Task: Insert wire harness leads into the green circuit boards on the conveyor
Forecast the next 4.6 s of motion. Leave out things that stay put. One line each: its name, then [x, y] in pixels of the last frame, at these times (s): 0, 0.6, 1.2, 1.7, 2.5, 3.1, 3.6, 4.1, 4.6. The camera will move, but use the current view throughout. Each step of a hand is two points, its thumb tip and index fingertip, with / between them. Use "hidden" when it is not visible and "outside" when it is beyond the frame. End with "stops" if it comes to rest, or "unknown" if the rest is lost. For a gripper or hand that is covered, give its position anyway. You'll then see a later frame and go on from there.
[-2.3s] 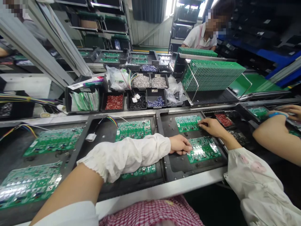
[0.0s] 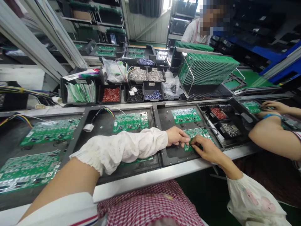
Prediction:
black tray with two green circuit boards: [186, 131] [186, 131] [186, 131] [186, 131] [186, 131] [182, 130] [166, 132] [146, 134] [145, 135]
left hand: [192, 141]/[190, 142] [188, 141]/[192, 144] [197, 146]/[195, 146] [194, 145]/[191, 150] [182, 128]/[184, 131] [112, 70]/[112, 69] [120, 66]/[121, 68] unknown
right hand: [194, 146]/[192, 147] [201, 142]/[201, 144] [201, 143]/[201, 145] [208, 141]/[206, 141] [208, 146]/[206, 143] [160, 152]/[162, 145] unknown

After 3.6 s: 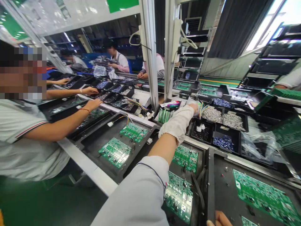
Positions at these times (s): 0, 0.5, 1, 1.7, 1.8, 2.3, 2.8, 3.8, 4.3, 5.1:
black tray with two green circuit boards: [253, 216] [223, 197] [217, 196] [214, 193] stops

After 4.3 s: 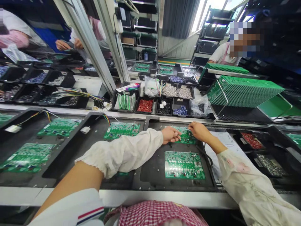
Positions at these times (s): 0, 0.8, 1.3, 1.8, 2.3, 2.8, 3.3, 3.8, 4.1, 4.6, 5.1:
left hand: [178, 135]/[182, 135] [180, 127]/[179, 130] [168, 106]/[168, 104] [167, 116]/[169, 113] [168, 104]/[167, 104] [163, 97]/[163, 97] [188, 125]/[186, 123] [165, 106]/[168, 105] [183, 122]/[178, 123] [185, 135]/[182, 132] [186, 132]/[185, 136]
right hand: [188, 128]/[188, 129] [182, 128]/[182, 129] [187, 129]/[187, 129] [187, 129]/[188, 129] [187, 129]/[187, 129] [188, 130]/[188, 129] [187, 123]/[186, 125] [188, 127]/[188, 128] [188, 127]/[188, 127] [188, 127]/[188, 128] [188, 129]/[186, 129]

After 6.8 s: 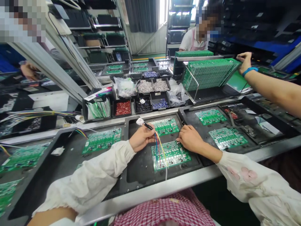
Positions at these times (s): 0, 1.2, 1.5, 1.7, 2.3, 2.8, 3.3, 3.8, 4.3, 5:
multicolored wire harness with white connector: [154, 134] [137, 119] stops
left hand: [157, 131]/[154, 129] [138, 117]/[135, 116] [136, 116]/[133, 115] [136, 116]/[133, 115] [137, 116]/[134, 116] [136, 116]/[134, 115] [137, 117]/[135, 116] stops
right hand: [176, 139]/[181, 139] [159, 118]/[160, 120] [157, 120]/[158, 121] [157, 120]/[158, 121] [156, 121]/[158, 122] [147, 128]/[150, 130] [147, 125]/[148, 127] [147, 126]/[148, 127] [147, 131]/[150, 133] [148, 125]/[150, 126]

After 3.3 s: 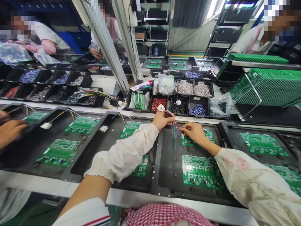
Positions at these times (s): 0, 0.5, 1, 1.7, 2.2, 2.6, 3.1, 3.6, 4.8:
right hand: [181, 129]/[182, 131] [181, 129]/[182, 131] [182, 135]/[184, 139] [183, 130]/[184, 131] [181, 135]/[185, 140] [181, 128]/[181, 128] stops

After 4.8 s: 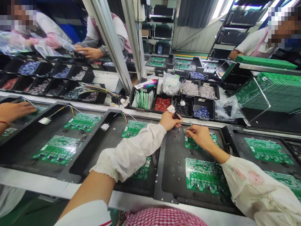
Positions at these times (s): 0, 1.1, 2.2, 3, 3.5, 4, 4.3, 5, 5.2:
multicolored wire harness with white connector: [181, 121] [186, 127] [181, 125] stops
multicolored wire harness with white connector: [182, 90] [182, 90] [189, 87] [191, 144] [184, 151] stops
left hand: [185, 122]/[182, 120] [180, 127]/[178, 129] [187, 90]/[190, 91] [200, 144]/[195, 137] [188, 151]/[184, 146] [186, 150]/[183, 147] stops
right hand: [186, 130]/[186, 132] [186, 131]/[185, 133] [223, 124]/[222, 121] [197, 152]/[201, 157] [191, 163]/[192, 164] [192, 161]/[192, 161] [191, 164]/[192, 166] [188, 165]/[190, 166] [189, 169]/[191, 170]

